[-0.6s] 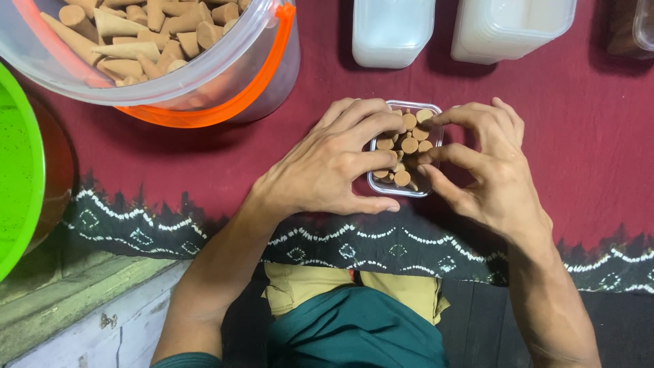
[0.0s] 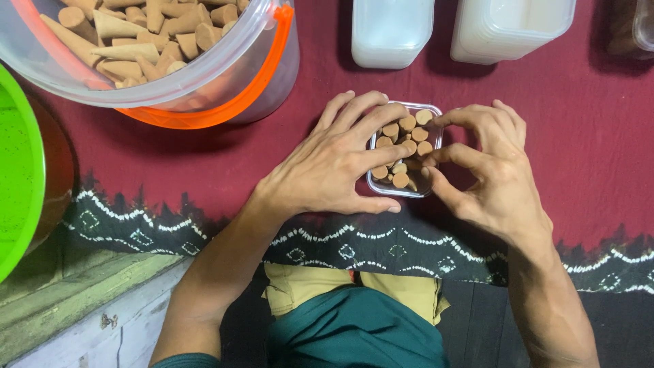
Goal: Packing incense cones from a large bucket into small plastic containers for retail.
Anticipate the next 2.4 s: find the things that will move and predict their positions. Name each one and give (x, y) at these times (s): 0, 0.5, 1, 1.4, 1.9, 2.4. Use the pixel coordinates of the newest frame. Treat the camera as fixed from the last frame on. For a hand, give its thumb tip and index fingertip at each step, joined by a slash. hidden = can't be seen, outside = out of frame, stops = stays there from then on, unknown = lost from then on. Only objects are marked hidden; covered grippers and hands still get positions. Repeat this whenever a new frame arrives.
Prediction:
left hand: (400, 209)/(409, 154) (402, 209)/(412, 152) (402, 210)/(408, 159) (404, 212)/(404, 164) (404, 220)/(403, 173) (414, 227)/(407, 166)

